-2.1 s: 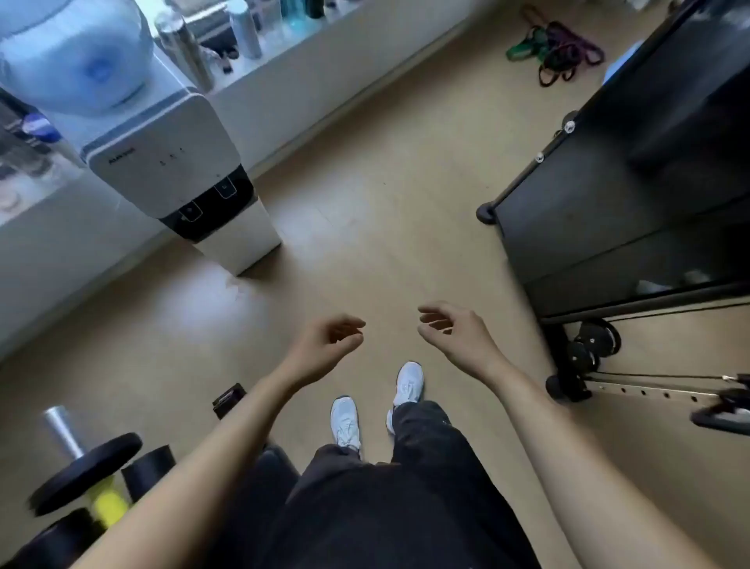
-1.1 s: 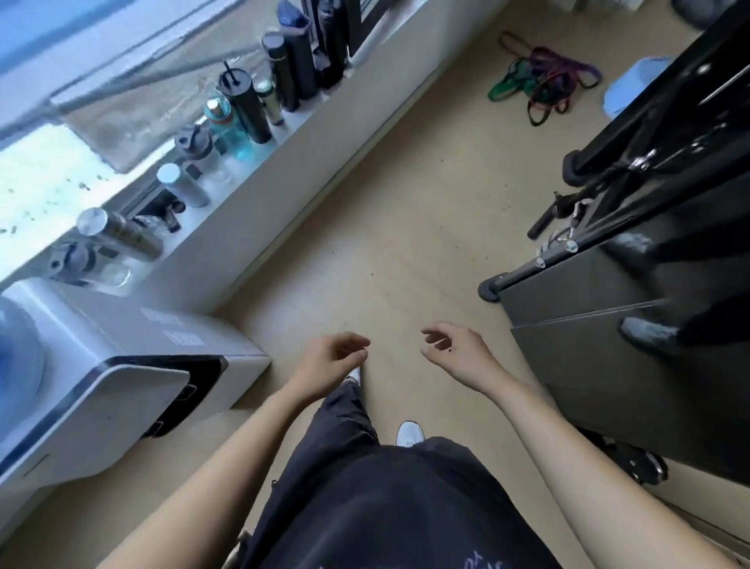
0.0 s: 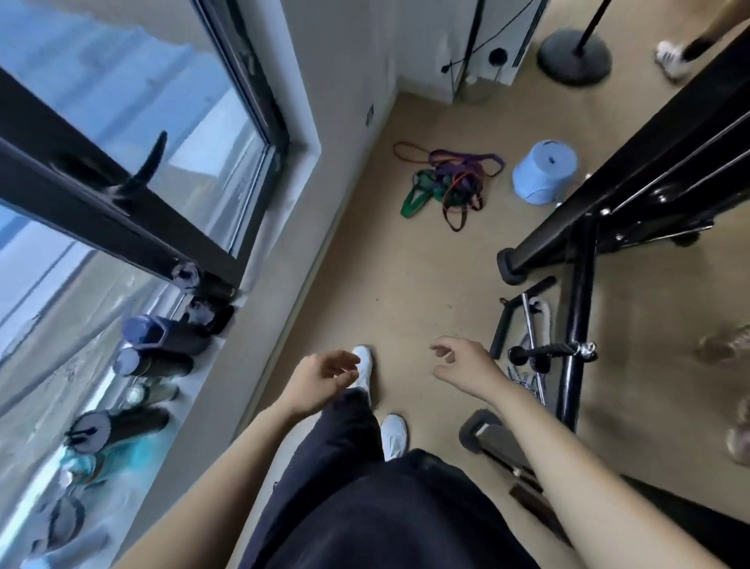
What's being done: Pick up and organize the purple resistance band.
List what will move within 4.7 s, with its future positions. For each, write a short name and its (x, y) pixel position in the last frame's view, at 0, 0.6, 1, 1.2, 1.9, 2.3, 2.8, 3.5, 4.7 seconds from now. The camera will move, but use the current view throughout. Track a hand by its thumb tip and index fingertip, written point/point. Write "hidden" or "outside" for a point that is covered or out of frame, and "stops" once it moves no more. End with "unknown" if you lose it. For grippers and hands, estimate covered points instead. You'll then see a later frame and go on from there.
purple resistance band: (461, 172) (461, 172) (461, 172) (461, 172) (461, 172) (461, 172) (461, 172) (461, 172) (460, 127)
left hand: (353, 375)/(358, 367) (413, 163)/(418, 161) (473, 91)/(476, 91) (486, 62)/(491, 60) outside outside (546, 52)/(540, 55) (499, 150)/(490, 156) (469, 125)/(462, 132)
right hand: (434, 372)/(429, 353) (484, 174)/(486, 166) (527, 112)/(526, 112) (544, 75)/(542, 76) outside outside (552, 16)/(544, 23) (498, 143)/(491, 144) (466, 109)/(459, 110)

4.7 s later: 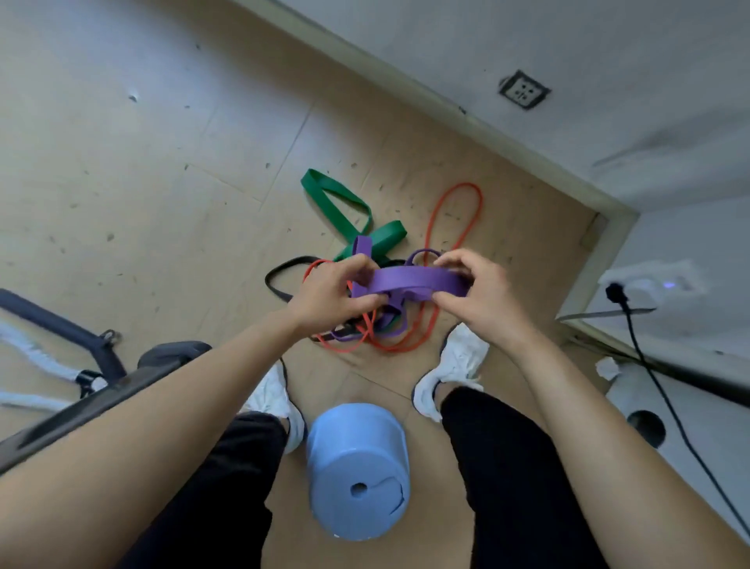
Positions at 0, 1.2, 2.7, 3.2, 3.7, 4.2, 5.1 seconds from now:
purple resistance band: (404, 282) (440, 215) (441, 131) (442, 95) (387, 88) (401, 199) (494, 40)
left hand: (382, 297)/(375, 280) (459, 278)/(464, 251) (479, 117)/(492, 102) (456, 113)/(471, 114) (494, 88)/(506, 95) (484, 208)/(494, 171) (459, 178)/(455, 163)
right hand: (434, 297)/(434, 275) (487, 215)/(484, 195) outside outside (604, 190)/(599, 164) (503, 231)/(498, 209) (576, 217)/(590, 196)

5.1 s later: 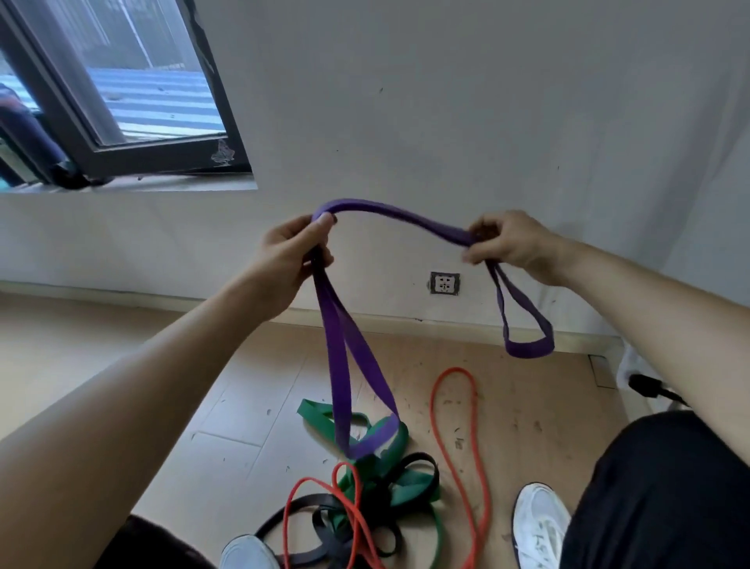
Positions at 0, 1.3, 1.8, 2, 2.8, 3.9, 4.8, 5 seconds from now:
purple resistance band: (357, 208) (378, 251) (406, 257) (427, 247) (449, 251) (424, 309) (376, 317) (371, 316)
left hand: (333, 222)/(338, 231) (380, 267)/(379, 249) (370, 339)/(380, 336) (361, 392)/(370, 387) (290, 325)/(298, 321) (415, 306)/(412, 287) (361, 254)/(370, 242) (365, 259)/(377, 245)
right hand: (462, 260)/(462, 247) (380, 277)/(381, 263) (423, 182)/(424, 181) (450, 167)/(451, 171) (486, 232)/(494, 231) (411, 287)/(405, 275) (384, 235)/(375, 195) (374, 230)/(355, 193)

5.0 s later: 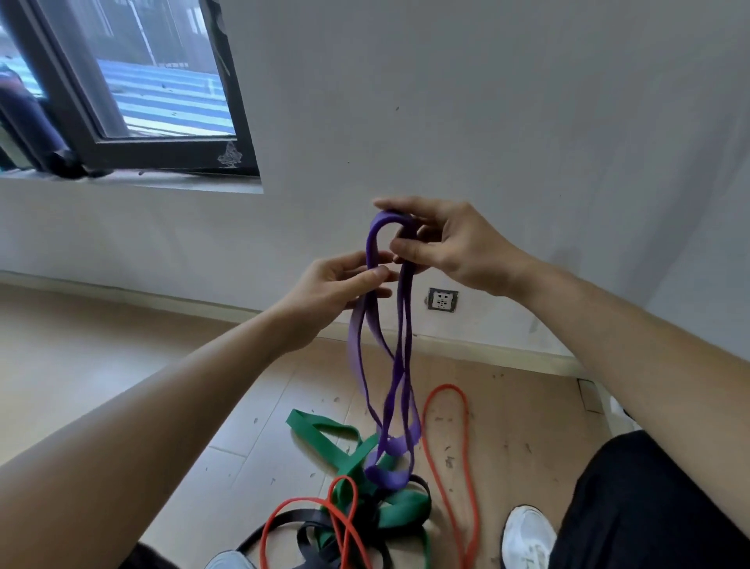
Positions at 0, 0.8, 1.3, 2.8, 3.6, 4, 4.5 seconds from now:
purple resistance band: (384, 328) (400, 299) (368, 272) (385, 279) (389, 312) (397, 294) (401, 303)
left hand: (382, 272)/(392, 259) (405, 335)/(404, 324) (376, 292)/(377, 287) (389, 314)/(391, 301) (405, 294)/(406, 274) (390, 319)/(387, 298) (403, 305)/(400, 294)
right hand: (394, 244)/(377, 206) (463, 198)/(454, 187) (473, 290)/(459, 264) (403, 278)/(399, 261) (409, 308)/(401, 285) (404, 296)/(400, 284) (406, 305)/(403, 286)

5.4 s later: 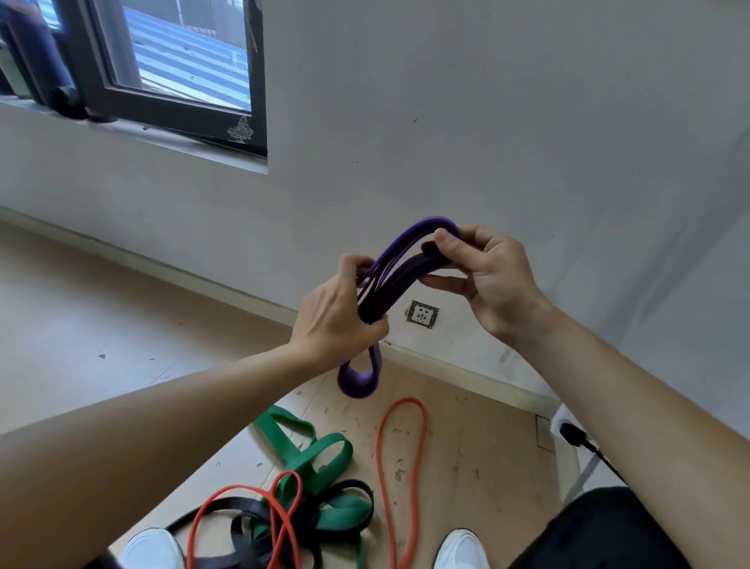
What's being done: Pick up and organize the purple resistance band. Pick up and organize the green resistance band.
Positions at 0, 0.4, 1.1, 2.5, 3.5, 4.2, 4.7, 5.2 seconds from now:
purple resistance band: (393, 276) (384, 286) (355, 349) (363, 371) stops
green resistance band: (314, 467) (314, 467) (314, 467) (314, 467) (301, 409) (298, 307) (340, 333) (361, 336)
left hand: (384, 317)/(371, 267) (355, 310)/(357, 278) (336, 351)/(342, 340) (319, 434)/(320, 423) (274, 398)/(276, 394) (313, 260)/(320, 251) (350, 255)/(351, 250) (364, 285)/(357, 279)
right hand: (439, 236)/(432, 239) (457, 266)/(454, 248) (375, 382)/(377, 348) (367, 436)/(366, 417) (333, 391)/(337, 388) (350, 297)/(351, 290) (354, 260)/(339, 230) (384, 271)/(383, 256)

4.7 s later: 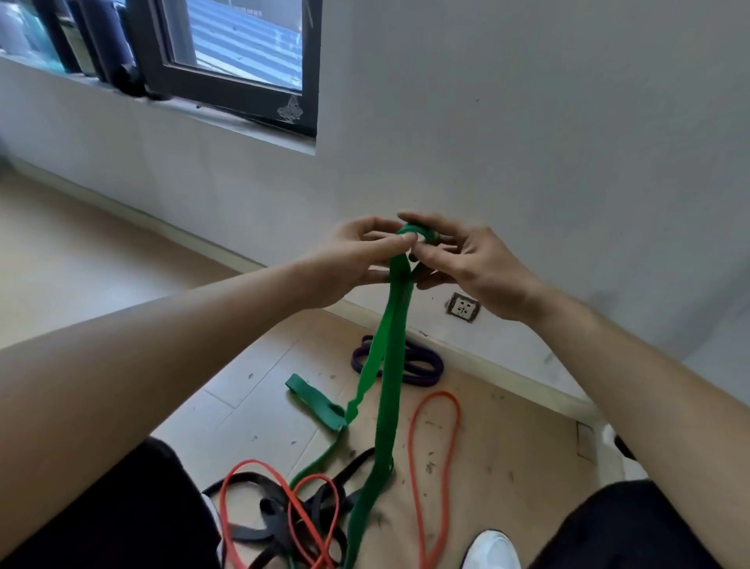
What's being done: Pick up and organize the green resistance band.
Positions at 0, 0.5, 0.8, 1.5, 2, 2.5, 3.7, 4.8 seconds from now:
green resistance band: (394, 323) (414, 327) (415, 338) (364, 304) (362, 294) (396, 309) (393, 273) (415, 282)
left hand: (411, 242)/(408, 237) (423, 274)/(413, 267) (440, 298)/(446, 276) (388, 268)/(392, 272) (405, 262)/(412, 251) (427, 299)/(424, 291) (426, 245)/(432, 236) (412, 282)/(414, 289)
right hand: (415, 247)/(401, 215) (447, 260)/(445, 244) (465, 219)/(457, 208) (540, 236)/(532, 228) (424, 282)/(424, 236) (465, 217)/(458, 218) (467, 320)/(454, 296) (542, 189)/(524, 197)

